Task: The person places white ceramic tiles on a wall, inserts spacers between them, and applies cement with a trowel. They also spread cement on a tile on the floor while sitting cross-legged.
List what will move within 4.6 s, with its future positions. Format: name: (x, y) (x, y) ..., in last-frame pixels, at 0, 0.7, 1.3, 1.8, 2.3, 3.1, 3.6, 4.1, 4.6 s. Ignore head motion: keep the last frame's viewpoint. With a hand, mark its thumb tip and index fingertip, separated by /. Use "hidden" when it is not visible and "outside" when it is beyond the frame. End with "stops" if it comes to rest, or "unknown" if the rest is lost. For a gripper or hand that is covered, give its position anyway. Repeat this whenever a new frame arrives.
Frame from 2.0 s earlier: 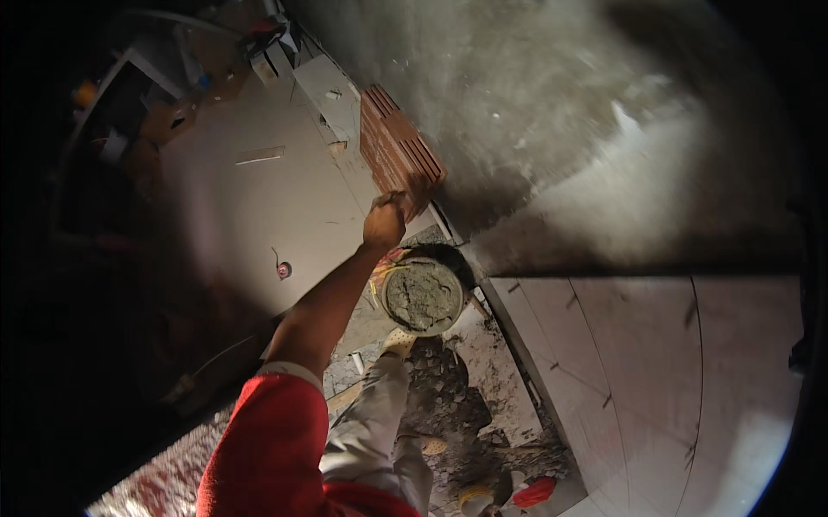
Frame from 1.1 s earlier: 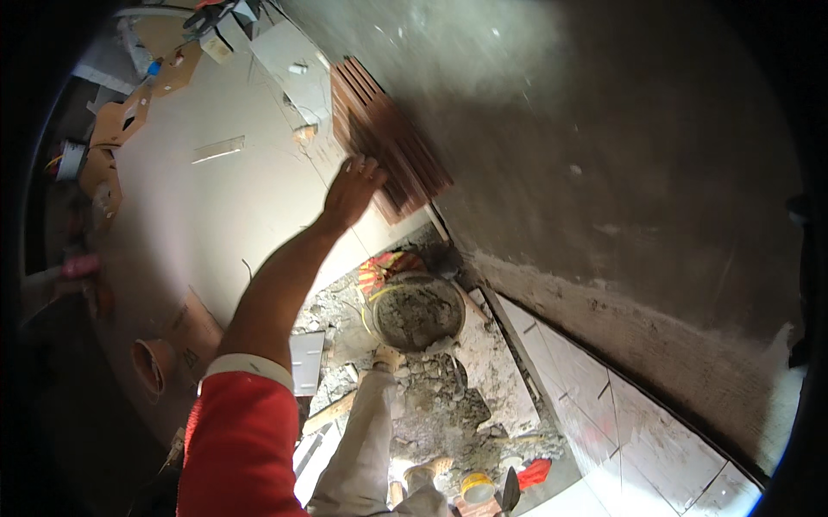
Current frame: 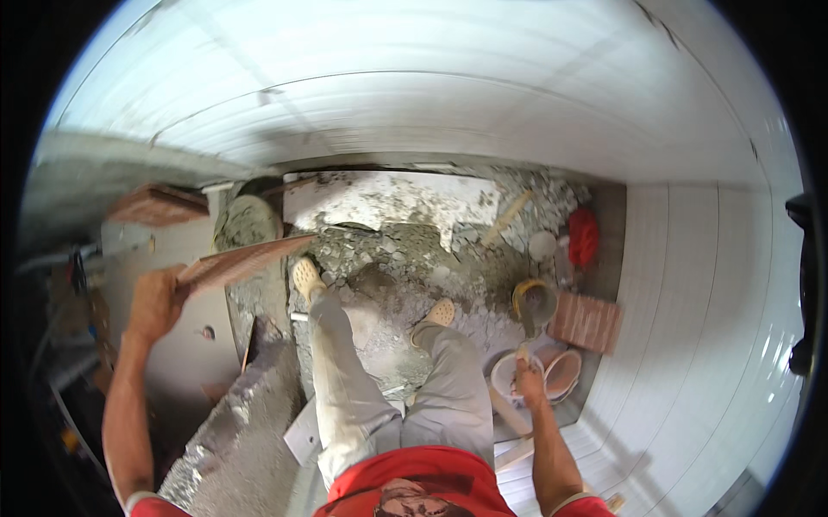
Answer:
ceramic tile with terracotta back: (243, 261) (468, 265) (463, 254) (457, 233) (446, 214) (444, 212) (437, 223) stops
trowel with wooden handle: (529, 323) (533, 379) (521, 332) (523, 306) (524, 341) (537, 302) (492, 237) (433, 197) (306, 208)
left hand: (187, 288)/(184, 282) (434, 256)/(431, 253) (430, 236)/(430, 232) (411, 220)/(412, 213) (398, 195)/(401, 189) (402, 192)/(399, 190) (396, 199)/(395, 197) (308, 255)/(307, 254) (231, 278)/(239, 271)
right hand: (518, 354)/(515, 363) (505, 399)/(503, 401) (494, 345)/(496, 350) (493, 324)/(498, 326) (500, 345)/(502, 348) (512, 327)/(514, 323) (477, 277)/(478, 273) (453, 232)/(456, 220) (339, 216)/(342, 199)

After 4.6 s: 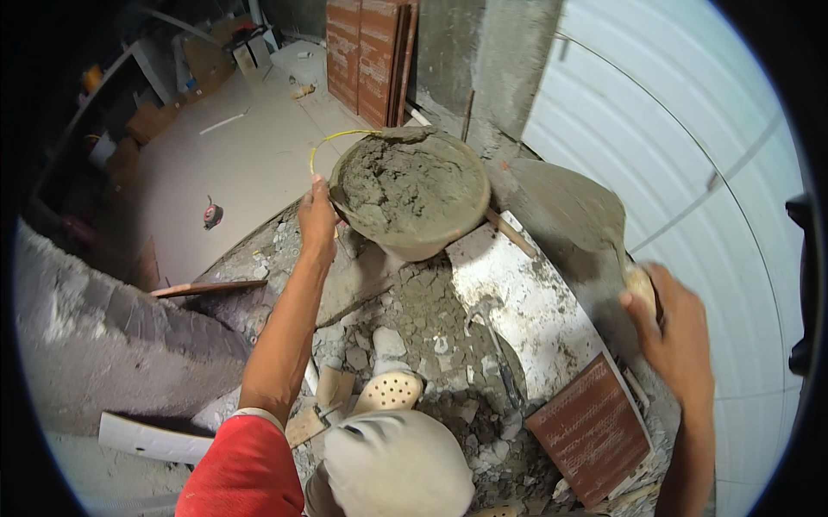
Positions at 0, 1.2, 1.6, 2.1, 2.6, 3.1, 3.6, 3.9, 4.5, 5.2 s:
trowel with wooden handle: (582, 217) (427, 174) (421, 136) (411, 145) (387, 102) (399, 126) (398, 158) (408, 169) (450, 167) (434, 194)
left hand: (318, 176)/(334, 192) (332, 187)/(347, 184) stops
right hand: (628, 290)/(644, 273) (468, 193)/(459, 178) (403, 120)/(419, 129) (396, 140)/(410, 149) (402, 56)/(397, 67) (405, 97)/(413, 105) (386, 153)/(397, 158) (415, 161)/(428, 163) (502, 175)/(507, 162) (462, 185)/(488, 189)

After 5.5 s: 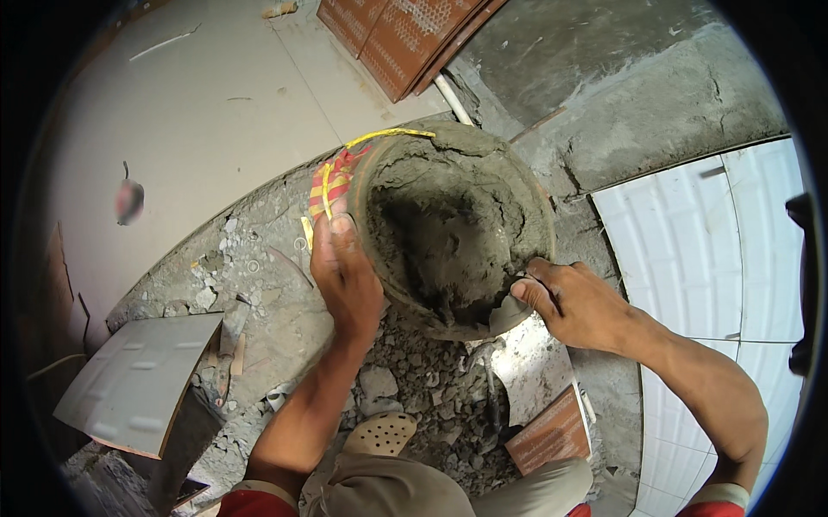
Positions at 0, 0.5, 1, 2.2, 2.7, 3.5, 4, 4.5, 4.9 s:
trowel with wooden handle: (479, 261) (455, 248) (515, 256) (590, 461) (627, 342) (492, 230) (489, 179) (498, 227) (494, 254)
left hand: (341, 222)/(354, 214) (335, 222)/(349, 204) (326, 217)/(345, 196) (304, 285)/(314, 274) (277, 184)/(316, 184) (321, 188)/(351, 178) (327, 190)/(359, 183) (328, 193)/(358, 185) (330, 194)/(356, 190)
right hand: (519, 286)/(536, 288) (487, 264)/(509, 305) (573, 283)/(571, 332) (575, 497)/(589, 487) (640, 414)/(651, 395) (542, 250)/(542, 229) (565, 208)/(566, 197) (584, 269)/(578, 240) (523, 274)/(537, 281)

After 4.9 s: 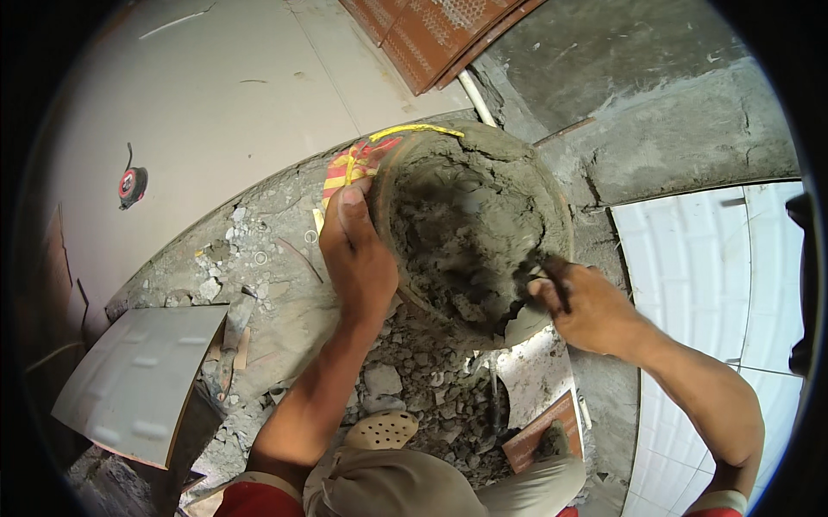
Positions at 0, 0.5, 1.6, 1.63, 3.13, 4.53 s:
trowel with wooden handle: (511, 262) (495, 276) (551, 301) (563, 311) (569, 481) (568, 472)
left hand: (346, 192)/(373, 186) (346, 192)/(371, 187) (330, 187)/(356, 179) (329, 185)/(352, 179) (492, 436)/(515, 431) (495, 433)/(513, 424)
right hand: (540, 286)/(552, 292) (508, 291)/(516, 306) (597, 360)/(565, 364) (608, 376)/(576, 375) (555, 515)/(560, 512) (567, 493)/(549, 501)

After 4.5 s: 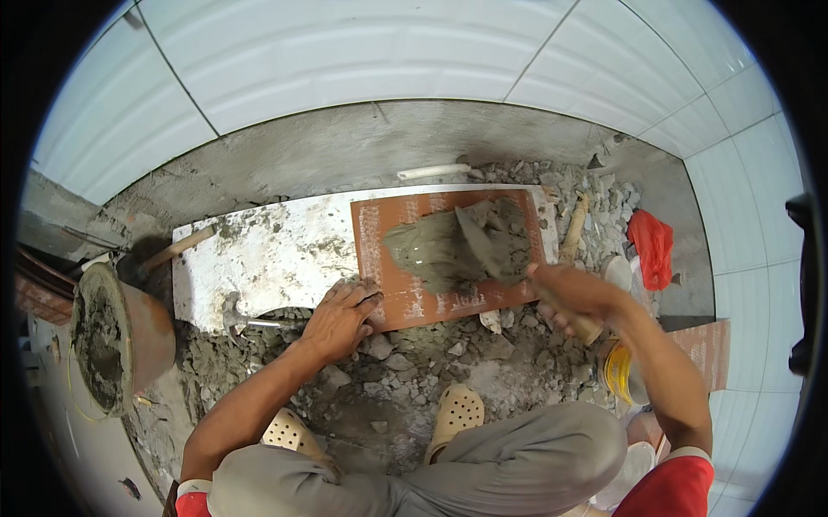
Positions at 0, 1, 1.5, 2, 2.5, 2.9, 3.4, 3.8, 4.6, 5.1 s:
trowel with wooden handle: (494, 249) (454, 286) (468, 261) (432, 242) (429, 222) (432, 239) (462, 285) (429, 307) (463, 290) (491, 274)
left hand: (368, 330)/(377, 298) (360, 335)/(377, 303) (356, 321)/(377, 300) (355, 318)/(378, 301) (351, 318)/(379, 301) (355, 316)/(379, 300) (346, 329)/(372, 306) (345, 337)/(371, 313) (338, 333)/(371, 314) (339, 333)/(369, 314)
right hand: (531, 269)/(533, 300) (476, 317)/(477, 341) (517, 289)/(532, 277) (480, 258)/(492, 245) (480, 222)/(507, 239) (479, 241)/(504, 258) (503, 288)/(523, 288) (470, 319)/(486, 315) (502, 311)/(519, 306) (526, 295)/(541, 294)

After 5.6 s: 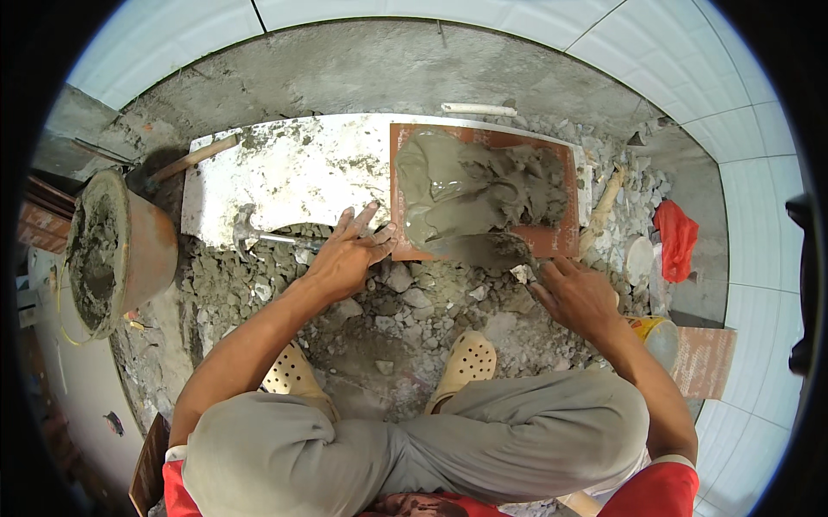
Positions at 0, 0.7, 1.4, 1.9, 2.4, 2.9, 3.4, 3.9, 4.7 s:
trowel with wooden handle: (485, 252) (550, 206) (554, 176) (518, 155) (522, 182) (537, 221) (561, 209) (569, 211) (541, 191)
right hand: (538, 288)/(548, 273) (592, 240)/(606, 243) (582, 186)/(588, 210) (557, 179)/(573, 189) (561, 196)/(583, 213) (576, 239)/(590, 249) (595, 231)/(608, 235) (599, 240)/(603, 241) (578, 223)/(582, 226)

